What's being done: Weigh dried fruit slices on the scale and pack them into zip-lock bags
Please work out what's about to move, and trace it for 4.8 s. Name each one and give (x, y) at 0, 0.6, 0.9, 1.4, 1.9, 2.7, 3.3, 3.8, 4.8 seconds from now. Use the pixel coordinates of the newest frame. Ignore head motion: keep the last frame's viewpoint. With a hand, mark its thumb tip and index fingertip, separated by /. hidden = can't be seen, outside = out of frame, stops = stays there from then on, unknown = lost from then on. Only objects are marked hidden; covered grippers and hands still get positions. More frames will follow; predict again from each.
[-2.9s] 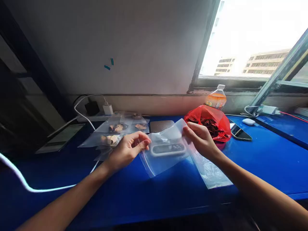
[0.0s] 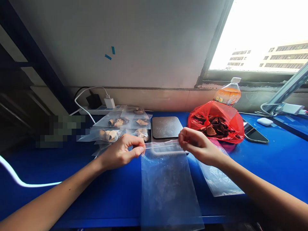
clear zip-lock bag: (168, 186) (165, 188) (157, 190) (152, 200) (152, 206) (150, 192) (161, 193) (168, 193) (167, 183)
left hand: (144, 149)/(140, 157) (146, 153)/(139, 158) (152, 149)/(152, 147) (149, 150)/(152, 154) (144, 146)/(146, 149) (146, 140)/(148, 150) (148, 150)/(145, 156) (148, 150)/(148, 154) (147, 146)/(148, 150)
right hand: (181, 146)/(184, 147) (180, 150)/(177, 149) (180, 155)/(165, 147) (170, 171)/(152, 158) (170, 177)/(151, 158) (176, 156)/(164, 152) (179, 152)/(169, 142) (172, 148)/(169, 141) (183, 142)/(177, 135)

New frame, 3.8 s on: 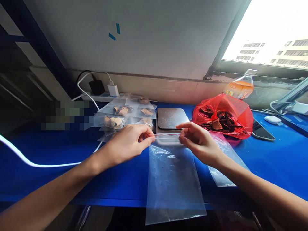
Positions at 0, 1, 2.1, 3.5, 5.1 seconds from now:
clear zip-lock bag: (173, 180) (175, 172) (180, 182) (180, 194) (216, 176)
left hand: (154, 138)/(153, 143) (154, 134)/(154, 138) (157, 142)/(159, 146) (169, 148)/(166, 154) (155, 135)/(153, 139)
right hand: (178, 138)/(175, 131) (190, 132)/(185, 126) (186, 142)/(180, 140) (179, 149)/(170, 148) (219, 129)/(211, 132)

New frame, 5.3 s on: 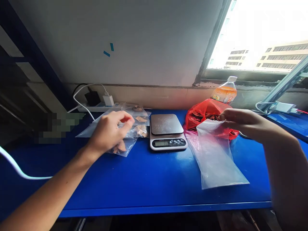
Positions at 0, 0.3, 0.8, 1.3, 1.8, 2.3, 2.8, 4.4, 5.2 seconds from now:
clear zip-lock bag: (218, 155) (235, 162) (227, 160) stops
clear zip-lock bag with red seal: (133, 109) (132, 109) (130, 101) (132, 114) (154, 131) (159, 135) (154, 138) (161, 137) (158, 103)
portion of dried fruit slices: (138, 109) (137, 108) (134, 107) (139, 119) (154, 141) (159, 143) (158, 155) (160, 145) (163, 136)
left hand: (133, 120)/(133, 123) (132, 111)/(126, 108) (117, 96)/(116, 85) (119, 106)/(113, 95) (133, 119)/(132, 109) (148, 133)/(147, 115) (169, 160)/(166, 158) (173, 169)/(180, 155) (127, 118)/(126, 109)
right hand: (223, 124)/(221, 124) (219, 127)/(212, 125) unknown

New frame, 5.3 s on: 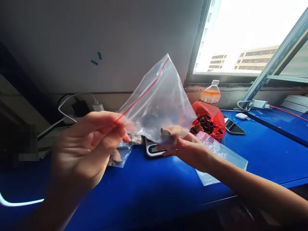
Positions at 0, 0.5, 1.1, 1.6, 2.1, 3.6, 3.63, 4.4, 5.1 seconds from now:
clear zip-lock bag with red seal: (158, 106) (241, 110) (221, 112) (203, 94) (196, 103) (171, 177) (171, 179) (165, 187) (171, 191)
portion of dried fruit slices: (168, 137) (255, 118) (209, 124) hidden hidden hidden hidden hidden hidden
left hand: (127, 129)/(127, 123) (129, 146)/(132, 155) (147, 153)/(149, 156) (151, 150)/(154, 152) (157, 147)/(160, 135) (147, 145)/(144, 157) (148, 146)/(145, 159) (148, 150)/(144, 169) (153, 157)/(153, 171)
right hand: (179, 140)/(167, 136) (248, 123)/(256, 119) (236, 113)/(236, 110) (211, 87)/(211, 87) (214, 107)/(213, 108) (183, 141)/(191, 150) (183, 141)/(191, 151) (179, 151)/(189, 159) (178, 155)/(193, 161)

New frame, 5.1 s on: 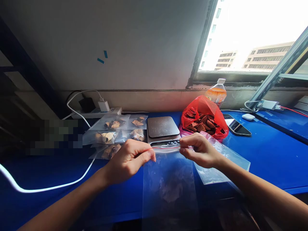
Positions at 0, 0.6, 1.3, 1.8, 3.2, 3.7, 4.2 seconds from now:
clear zip-lock bag with red seal: (169, 186) (164, 191) (169, 196) (170, 200) (148, 187) (188, 173) (216, 163)
left hand: (153, 153)/(152, 166) (154, 157)/(153, 167) (160, 161)/(159, 167) (163, 164)/(162, 171) (140, 145)/(140, 151) (106, 118)/(99, 118) (104, 116)/(103, 112)
right hand: (178, 152)/(193, 158) (179, 160)/(180, 167) (172, 164)/(172, 168) (171, 166)/(175, 172) (180, 156)/(184, 164) unknown

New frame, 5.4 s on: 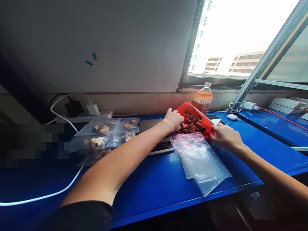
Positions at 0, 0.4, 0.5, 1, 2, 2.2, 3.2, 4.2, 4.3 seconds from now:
red plastic bag of dried fruit: (193, 121) (197, 101) (195, 105) (194, 101) (190, 111) stops
zip-lock bag of dried fruit slices: (100, 126) (100, 126) (100, 126) hidden hidden (105, 117) (152, 156) (151, 168) (151, 169)
left hand: (186, 123)/(184, 119) (179, 80)/(178, 84) (179, 78)/(177, 81) (185, 71)/(181, 77) unknown
right hand: (207, 133)/(211, 135) (226, 83)/(223, 84) (222, 79)/(220, 80) (224, 83)/(221, 85) (185, 109)/(180, 102) (177, 118)/(171, 118) (157, 151)/(157, 147) (162, 160)/(157, 150) (162, 159)/(156, 151)

